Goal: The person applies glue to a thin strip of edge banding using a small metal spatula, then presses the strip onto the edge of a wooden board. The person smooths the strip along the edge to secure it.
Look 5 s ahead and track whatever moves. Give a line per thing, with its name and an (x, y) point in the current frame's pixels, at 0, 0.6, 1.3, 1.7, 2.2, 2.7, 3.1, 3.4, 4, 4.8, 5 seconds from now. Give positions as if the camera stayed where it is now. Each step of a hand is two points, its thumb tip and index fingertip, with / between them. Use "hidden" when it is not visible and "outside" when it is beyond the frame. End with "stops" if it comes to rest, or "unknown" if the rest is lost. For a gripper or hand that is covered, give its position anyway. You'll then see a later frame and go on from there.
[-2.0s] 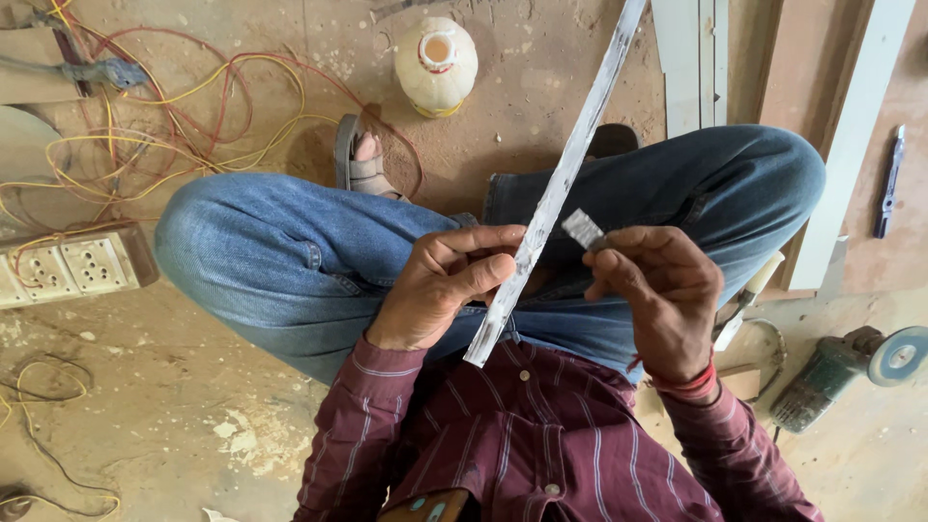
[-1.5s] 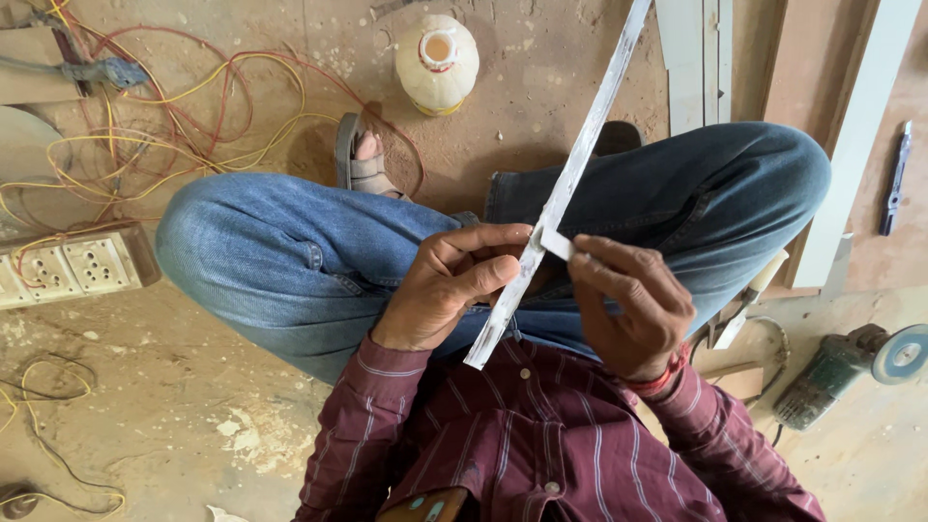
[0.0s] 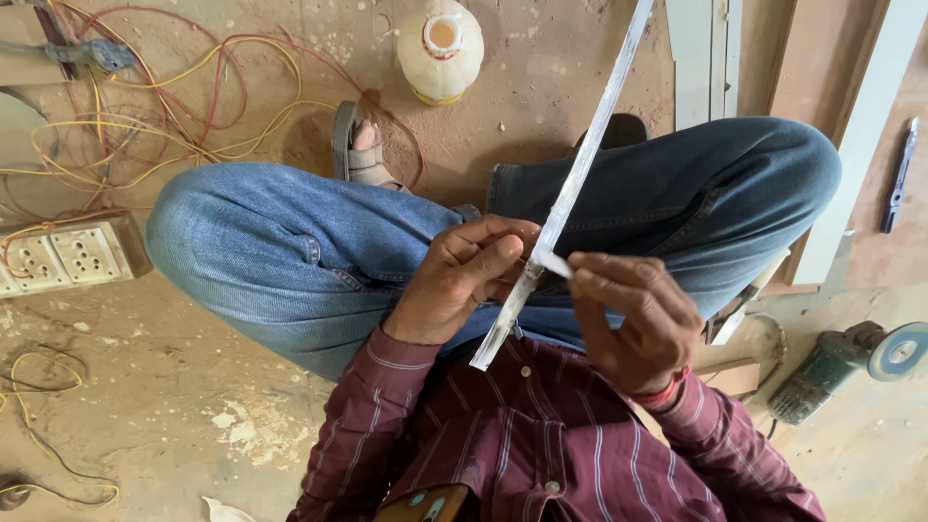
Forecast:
thin white edge banding strip: (580, 164) (581, 166) (581, 165) (582, 163) (587, 167) (588, 164) (589, 159) (583, 148) (592, 154) (610, 175) (610, 181)
small metal spatula blade: (555, 264) (526, 304) (523, 311) (548, 284) (512, 339) (503, 343) (512, 341) (563, 288) (576, 236) (765, 160) (850, 161)
left hand: (512, 245)/(537, 234) (520, 247)/(539, 230) (524, 247)/(546, 219) (528, 245)/(552, 216) (531, 240)/(552, 211) (529, 237)/(548, 207) (529, 236)/(550, 208) (523, 237)/(540, 203) (531, 245)/(550, 207) (545, 261)/(560, 227) (549, 270)/(561, 234)
right hand: (572, 273)/(579, 273) (541, 322)/(548, 316) (535, 327)/(541, 324) (566, 297)/(573, 296) (537, 343)/(542, 342) (523, 348)/(530, 346) (530, 334)/(538, 336) (575, 287)/(586, 290) (569, 255)/(578, 240) (752, 190)/(759, 186) (802, 206)/(799, 198)

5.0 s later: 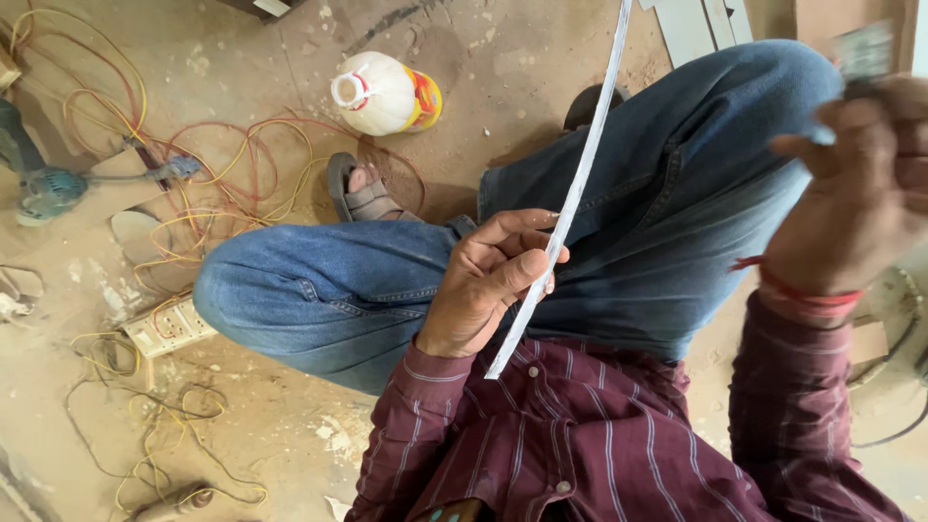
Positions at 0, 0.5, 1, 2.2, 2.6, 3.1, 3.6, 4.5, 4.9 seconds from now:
thin white edge banding strip: (586, 160) (574, 126) (553, 100) outside outside hidden hidden hidden hidden
small metal spatula blade: (866, 61) (905, 32) outside outside stops
left hand: (538, 261)/(553, 222) (510, 263)/(526, 223) (484, 263)/(500, 229) (515, 272)/(544, 222) (588, 204)/(599, 148) unknown
right hand: (851, 123)/(849, 113) (909, 69)/outside outside outside outside unknown

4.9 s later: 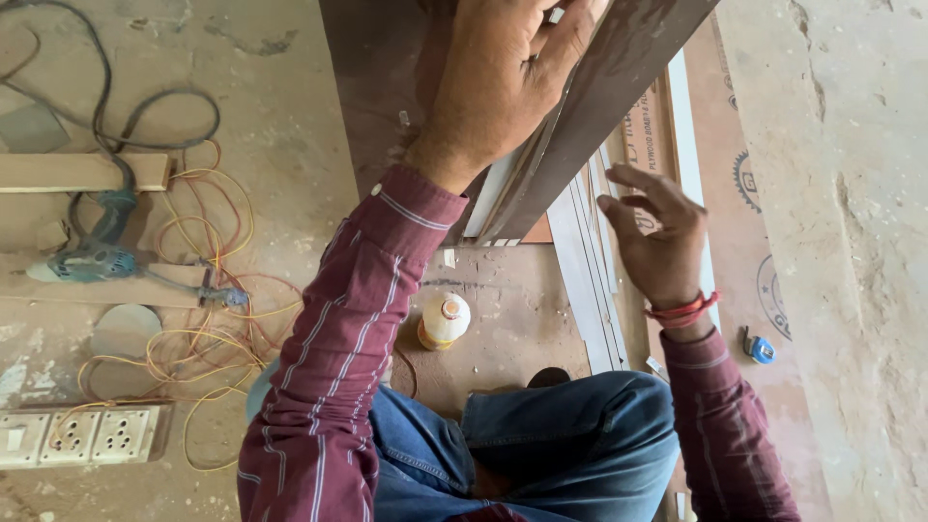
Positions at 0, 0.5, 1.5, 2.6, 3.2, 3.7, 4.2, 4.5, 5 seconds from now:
thin white edge banding strip: (551, 123) (537, 135) outside outside outside outside outside outside outside
left hand: (594, 9)/outside (573, 25)/(575, 9) (610, 27)/outside (675, 17)/outside (670, 7)/outside (671, 9)/outside (675, 14)/outside (679, 13)/outside (676, 11)/outside
right hand: (605, 199)/(612, 169) (626, 193)/(639, 161) (693, 80)/(721, 34) outside outside outside outside outside outside

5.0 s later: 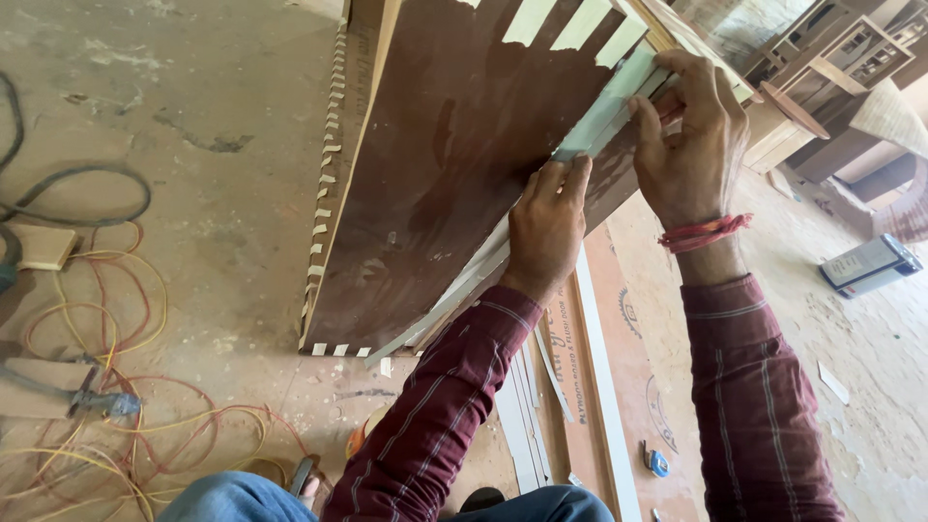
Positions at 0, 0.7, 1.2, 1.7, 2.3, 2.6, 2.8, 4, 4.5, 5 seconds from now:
thin white edge banding strip: (584, 149) (544, 196) (537, 207) (524, 224) (514, 248) (508, 254) (509, 256) (498, 244) (504, 246) (506, 253)
left hand: (576, 187)/(584, 153) (536, 226)/(543, 206) (531, 239)/(534, 217) (514, 250)/(517, 233) (476, 304)/(474, 292) (476, 304)/(472, 294) (474, 309)/(461, 302) (429, 325)/(399, 322) (424, 320)/(403, 321) (419, 338)/(393, 328)
right hand: (638, 99)/(662, 66) (640, 115)/(684, 58) (590, 155)/(652, 118) (561, 192)/(618, 164) (557, 216)/(600, 198) (563, 223)/(600, 200) (561, 221)/(597, 197) (544, 215)/(576, 192) (568, 215)/(582, 198) (529, 232)/(557, 218)

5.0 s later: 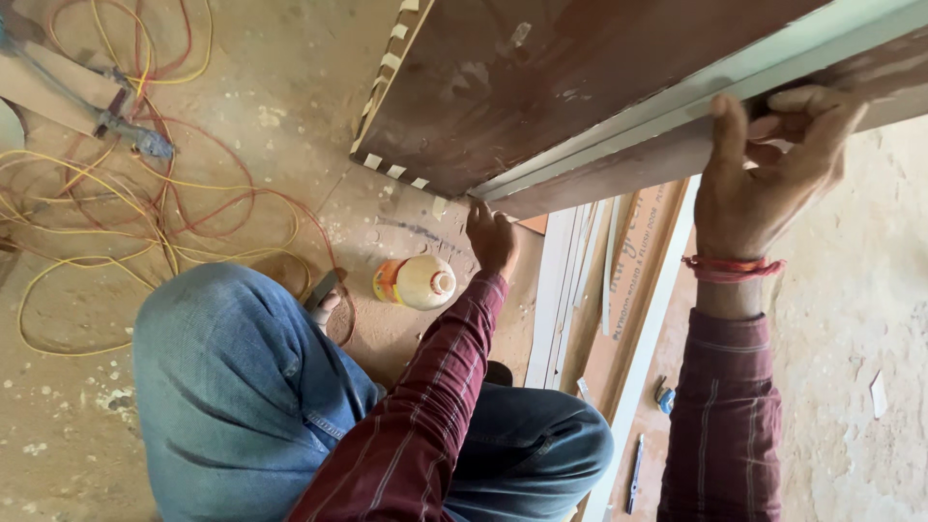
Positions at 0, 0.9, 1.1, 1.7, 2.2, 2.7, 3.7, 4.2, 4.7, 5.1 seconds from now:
thin white edge banding strip: (660, 125) (655, 133) (651, 138) (658, 134) (662, 124) (657, 135) (689, 199) (708, 196) (722, 174) (706, 175)
left hand: (498, 188)/(472, 165) (486, 191)/(473, 175) (484, 190)/(474, 171) (484, 170)/(480, 169) (483, 175)/(466, 162) (493, 180)/(486, 175) (565, 219)/(555, 205) (582, 218)/(576, 208) (586, 208)/(577, 195) (578, 204)/(568, 185)
right hand: (724, 105)/(783, 99) (729, 111)/(762, 127) (732, 106)/(749, 131) (732, 106)/(748, 129) (722, 105)/(732, 128) (730, 94)/(741, 108) (650, 211)/(666, 220) (644, 210)/(659, 221) (628, 202)/(639, 212) (627, 196)/(635, 212)

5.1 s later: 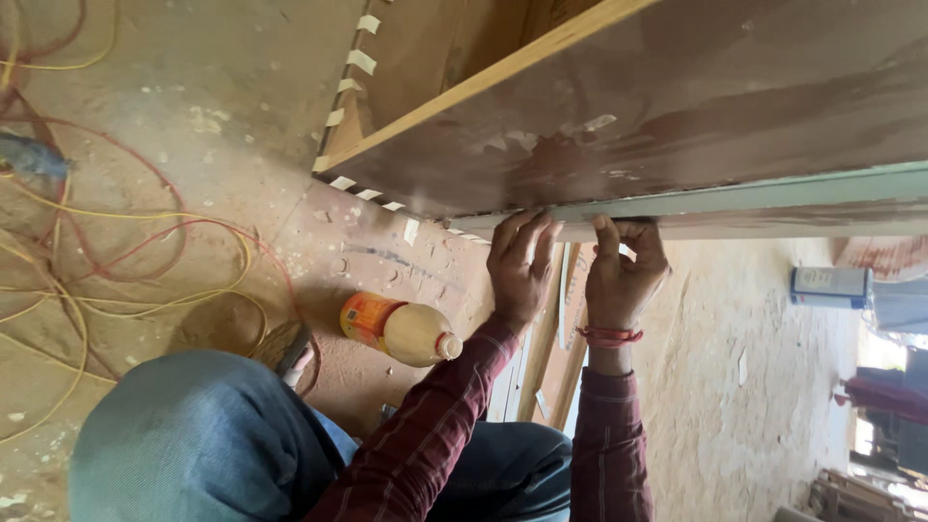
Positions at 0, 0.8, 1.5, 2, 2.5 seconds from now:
thin white edge banding strip: (682, 204) (666, 196) (678, 123) (733, 91) (706, 88)
left hand: (555, 222)/(548, 203) (532, 229)/(466, 196) (513, 210)/(474, 172) (515, 207)/(468, 166) (516, 206)/(466, 161)
right hand: (600, 215)/(606, 230) (588, 209)/(595, 221) (565, 180)/(577, 192) (799, 107)/(840, 140) (708, 120)/(753, 140)

